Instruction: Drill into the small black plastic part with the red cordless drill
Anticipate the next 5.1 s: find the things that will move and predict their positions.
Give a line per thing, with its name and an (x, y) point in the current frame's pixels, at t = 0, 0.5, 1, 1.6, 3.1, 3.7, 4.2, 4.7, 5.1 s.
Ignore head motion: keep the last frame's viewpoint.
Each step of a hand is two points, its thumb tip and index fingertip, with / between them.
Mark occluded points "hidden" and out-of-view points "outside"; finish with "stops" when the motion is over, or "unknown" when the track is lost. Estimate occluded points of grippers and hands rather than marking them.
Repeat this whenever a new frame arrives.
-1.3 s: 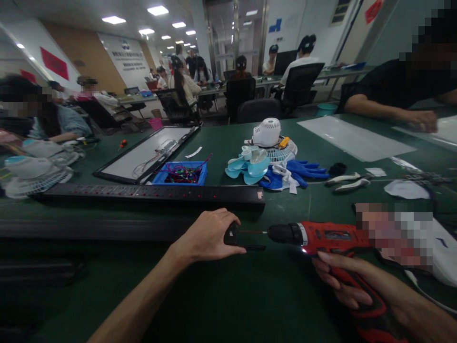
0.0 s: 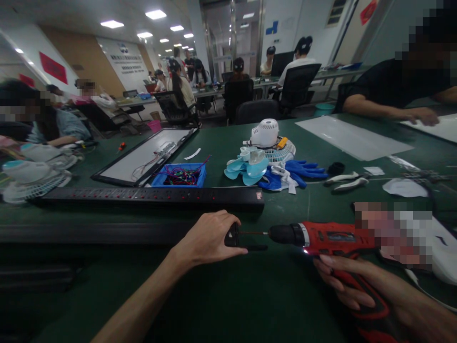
left hand: (247, 254)/(240, 228) (247, 253)/(241, 228) (248, 254)/(244, 227) (247, 254)/(244, 227) (249, 252)/(240, 228) (245, 254)/(242, 229) (247, 253)/(241, 230) (245, 252)/(247, 217) (245, 252)/(248, 216)
right hand: (324, 257)/(332, 281) (323, 258)/(334, 283) (323, 255)/(323, 274) (325, 256)/(326, 272) (319, 255)/(308, 265) (318, 255)/(318, 273) (320, 256)/(321, 280) (319, 256)/(330, 283) (318, 255)/(330, 281)

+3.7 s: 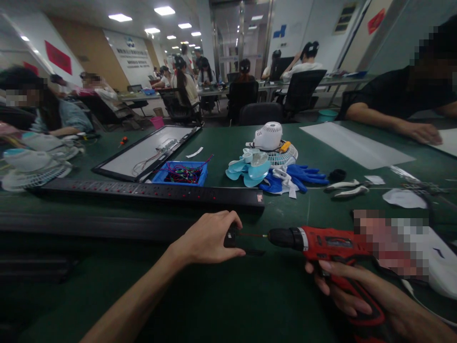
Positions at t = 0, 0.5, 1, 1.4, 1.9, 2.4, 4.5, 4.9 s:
left hand: (243, 255)/(241, 230) (245, 255)/(240, 231) (244, 254)/(247, 218) (244, 254)/(247, 218) (244, 255)/(248, 218) (243, 254)/(248, 218) (241, 256)/(236, 228) (242, 256)/(237, 228)
right hand: (316, 260)/(315, 278) (318, 262)/(318, 285) (317, 261)/(326, 289) (316, 260)/(327, 287) (316, 259)/(327, 288) (315, 259)/(324, 285) (315, 262)/(312, 278) (317, 262)/(326, 288)

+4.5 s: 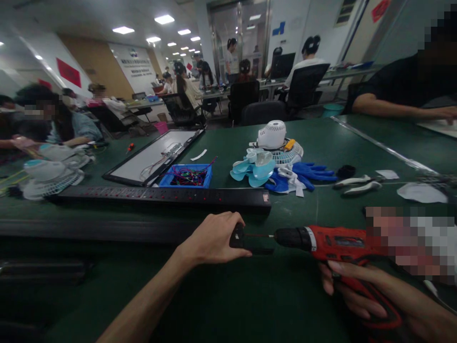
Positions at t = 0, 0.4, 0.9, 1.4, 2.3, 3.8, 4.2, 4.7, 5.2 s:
right hand: (327, 262)/(325, 279) (330, 263)/(340, 290) (335, 264)/(343, 286) (336, 264)/(345, 285) (333, 259)/(312, 258) (329, 263)/(340, 282) stops

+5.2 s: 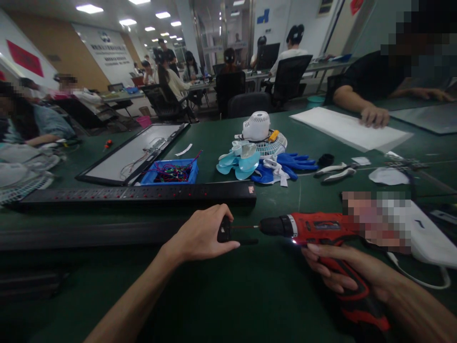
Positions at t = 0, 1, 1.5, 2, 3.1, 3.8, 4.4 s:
right hand: (306, 246)/(315, 263) (309, 232)/(294, 251) (307, 242)/(299, 255) (306, 242)/(312, 262) (309, 244)/(317, 259) stops

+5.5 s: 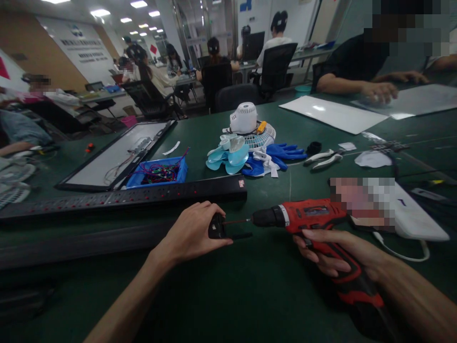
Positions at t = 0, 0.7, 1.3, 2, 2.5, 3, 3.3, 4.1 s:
right hand: (302, 230)/(304, 246) (301, 233)/(298, 248) (300, 233)/(307, 248) (300, 231)/(302, 247) (299, 222)/(293, 245) (300, 221)/(294, 251) (301, 225)/(296, 248) (300, 234)/(310, 250)

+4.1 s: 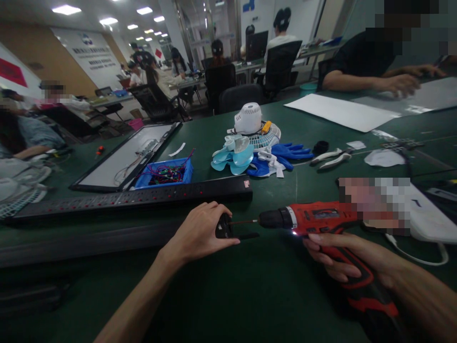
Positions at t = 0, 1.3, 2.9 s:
right hand: (308, 235)/(318, 251) (312, 233)/(299, 241) (305, 232)/(299, 243)

